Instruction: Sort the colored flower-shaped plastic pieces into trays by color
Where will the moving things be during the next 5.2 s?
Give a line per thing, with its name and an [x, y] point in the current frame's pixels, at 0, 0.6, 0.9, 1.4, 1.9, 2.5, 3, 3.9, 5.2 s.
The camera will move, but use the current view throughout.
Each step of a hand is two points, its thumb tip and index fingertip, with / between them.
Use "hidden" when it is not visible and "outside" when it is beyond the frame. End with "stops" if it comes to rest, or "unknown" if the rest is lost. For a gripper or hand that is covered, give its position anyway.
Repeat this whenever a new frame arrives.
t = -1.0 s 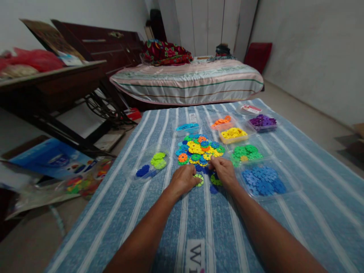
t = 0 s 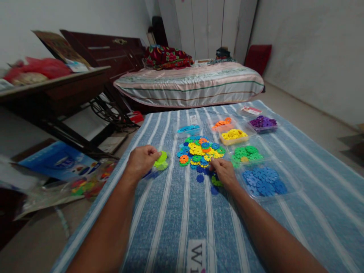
lime green flower piece: [216, 180] [216, 180] [216, 180] [216, 183] [216, 186] [210, 186] [160, 158] hidden hidden
left hand: [160, 154]/[157, 158] [158, 152]/[160, 153] [208, 178]/[206, 181] [216, 185]/[215, 180] [212, 183]/[211, 181] [205, 183]/[208, 177] [155, 155]/[156, 151] [211, 187]/[211, 190] [221, 187]/[224, 181]
right hand: [212, 158]/[210, 169] [213, 157]/[210, 168] [215, 155]/[211, 165] stops

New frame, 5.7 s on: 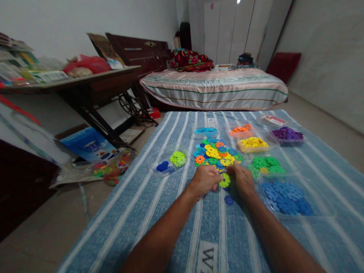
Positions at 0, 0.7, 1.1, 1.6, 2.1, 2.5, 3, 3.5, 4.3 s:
dark blue flower piece: [215, 181] [215, 181] [215, 181] [216, 181] [216, 181] [168, 165] hidden hidden hidden
left hand: [223, 178]/[219, 181] [175, 149]/[176, 150] [211, 180]/[210, 180] [216, 182]/[213, 180] [215, 182]/[213, 183] [167, 163]/[166, 165] [189, 166]/[190, 170] [227, 184]/[226, 181] [228, 189]/[228, 189]

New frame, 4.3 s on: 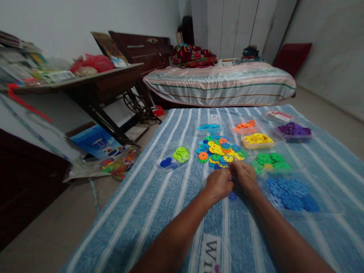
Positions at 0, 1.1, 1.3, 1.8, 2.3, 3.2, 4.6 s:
dark blue flower piece: [233, 196] [233, 196] [233, 196] [233, 195] [233, 198] [168, 161] hidden
left hand: [231, 184]/[231, 184] [168, 153]/[169, 155] [188, 161]/[188, 164] [233, 196]/[228, 196] [234, 200]/[231, 201] [167, 158]/[168, 161] [228, 181]/[226, 183]

